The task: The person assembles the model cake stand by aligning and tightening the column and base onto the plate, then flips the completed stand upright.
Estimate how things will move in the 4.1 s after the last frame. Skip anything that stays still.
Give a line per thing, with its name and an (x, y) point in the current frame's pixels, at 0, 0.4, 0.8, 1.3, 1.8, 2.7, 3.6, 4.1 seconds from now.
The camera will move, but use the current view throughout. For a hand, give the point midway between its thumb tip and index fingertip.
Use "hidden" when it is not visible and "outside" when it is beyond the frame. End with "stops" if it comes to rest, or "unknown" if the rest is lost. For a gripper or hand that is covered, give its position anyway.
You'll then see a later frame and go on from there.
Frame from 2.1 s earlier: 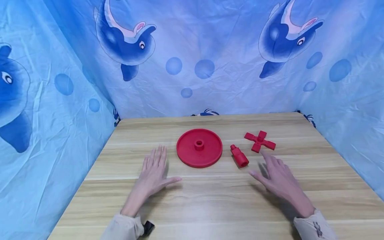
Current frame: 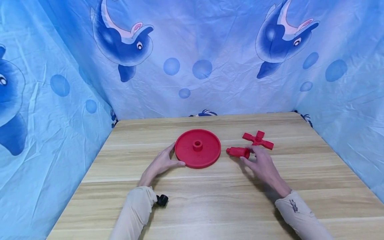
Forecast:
red cylindrical column: (238, 152) (234, 149) (227, 143) (209, 136) (201, 138) (198, 139) stops
right hand: (242, 155) (235, 150) (225, 143) (208, 135) (200, 134) (192, 132) stops

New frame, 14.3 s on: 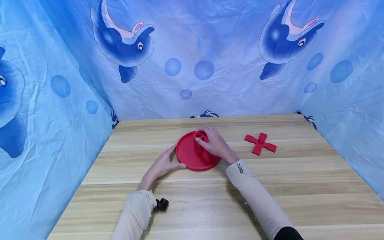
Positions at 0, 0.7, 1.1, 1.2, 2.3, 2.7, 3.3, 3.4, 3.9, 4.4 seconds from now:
right hand: (194, 136) (193, 136) (194, 135) (198, 135) (262, 139) (267, 145) (271, 148) stops

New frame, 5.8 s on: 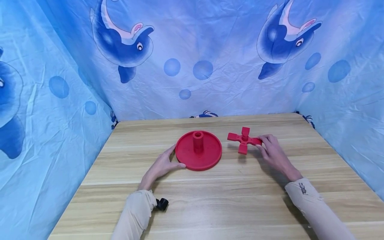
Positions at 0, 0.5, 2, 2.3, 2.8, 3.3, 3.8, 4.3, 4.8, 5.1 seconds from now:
red cross-shaped base: (244, 140) (238, 140) (224, 138) (222, 140) (219, 141) (214, 141) (205, 138) (200, 131) stops
right hand: (255, 143) (249, 142) (235, 140) (233, 141) (230, 141) (225, 142) (215, 139) (209, 136) (207, 136) (204, 136)

